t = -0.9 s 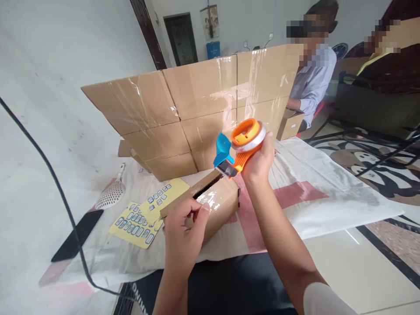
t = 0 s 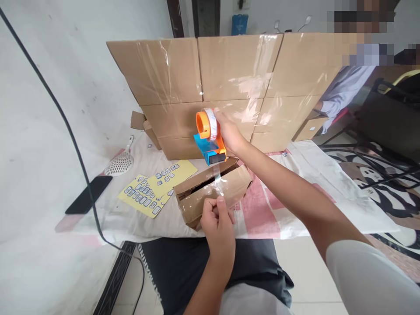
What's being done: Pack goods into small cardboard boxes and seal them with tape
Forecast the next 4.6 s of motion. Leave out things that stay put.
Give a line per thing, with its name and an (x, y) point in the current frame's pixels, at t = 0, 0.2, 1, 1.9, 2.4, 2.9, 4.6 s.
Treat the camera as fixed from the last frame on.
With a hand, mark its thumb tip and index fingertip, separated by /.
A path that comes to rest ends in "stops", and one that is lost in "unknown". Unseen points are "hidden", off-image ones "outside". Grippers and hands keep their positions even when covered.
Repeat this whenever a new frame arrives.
orange and blue tape dispenser: (209, 136) (203, 143) (209, 138) hidden hidden hidden (279, 192)
small brown cardboard box: (212, 191) (212, 191) (212, 191) (212, 196) (216, 197) (215, 196) (216, 183)
left hand: (221, 194)/(222, 212) (220, 196)/(223, 211) (208, 205)/(212, 208) (200, 177)/(202, 178) (203, 173)/(206, 178) (199, 170)/(204, 183) (214, 199)/(221, 183)
right hand: (215, 99)/(209, 112) (201, 112)/(201, 122) (221, 103)/(216, 115) unknown

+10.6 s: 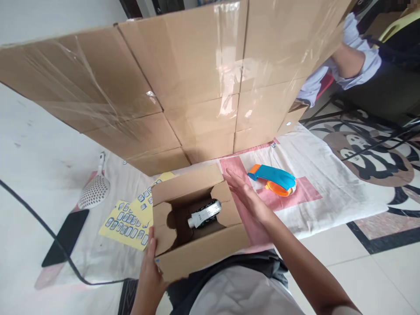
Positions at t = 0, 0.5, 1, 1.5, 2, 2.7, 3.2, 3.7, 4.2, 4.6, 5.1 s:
orange and blue tape dispenser: (274, 179) (274, 179) (274, 179) (274, 179) (288, 191) outside outside outside (272, 299) (253, 277) outside
small brown cardboard box: (197, 223) (196, 213) (200, 211) (197, 215) stops
left hand: (178, 260)/(154, 234) (186, 234)/(190, 216) (201, 226)/(193, 206) (218, 301)/(205, 260) (272, 234)/(267, 232) (251, 238)/(251, 238) (220, 304)/(223, 303) outside (183, 258)/(192, 263) (186, 255)/(193, 259) (178, 269)/(184, 282)
right hand: (242, 187)/(230, 173) (244, 204)/(231, 198) (264, 176)/(265, 171) (292, 157)/(293, 151) (271, 169)/(270, 170) (295, 229)/(273, 226) (278, 278)/(258, 273) (273, 280)/(258, 289) (258, 225)/(244, 224) (254, 251)/(239, 230) (303, 246)/(292, 212)

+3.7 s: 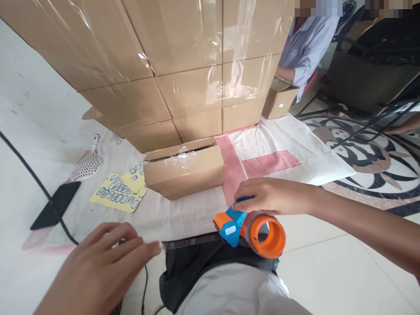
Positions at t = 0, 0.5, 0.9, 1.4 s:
orange and blue tape dispenser: (249, 230) (230, 176) (221, 177) (233, 167)
left hand: (144, 245)/(161, 249) (170, 203)/(177, 206) (173, 208)/(179, 210) (164, 207)/(168, 212)
right hand: (246, 207)/(233, 215) (237, 173)/(226, 175) (235, 197)/(220, 179) (270, 173)/(264, 153)

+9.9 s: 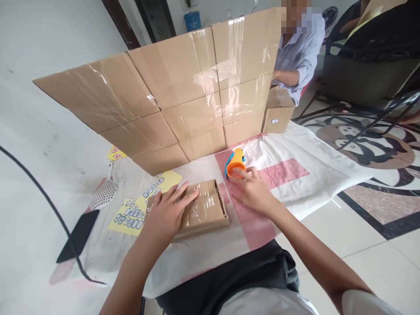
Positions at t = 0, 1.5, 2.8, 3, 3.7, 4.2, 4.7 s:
orange and blue tape dispenser: (236, 166) (268, 171) (183, 147) (215, 146) (232, 162) (226, 157) (226, 157)
small brown cardboard box: (194, 210) (184, 217) (183, 207) (185, 212) (187, 199) (191, 197) (193, 197)
left hand: (181, 202)/(197, 191) (205, 226)/(198, 244) (180, 243)/(190, 226) (184, 252)/(188, 235) (182, 202)/(169, 195) (179, 190)/(183, 193) (184, 188)/(184, 193)
right hand: (232, 187)/(228, 179) (280, 162)/(280, 146) (174, 143)/(175, 146) (202, 128)/(201, 130) (242, 168)/(236, 152) (207, 170)/(194, 169) (206, 180)/(193, 185)

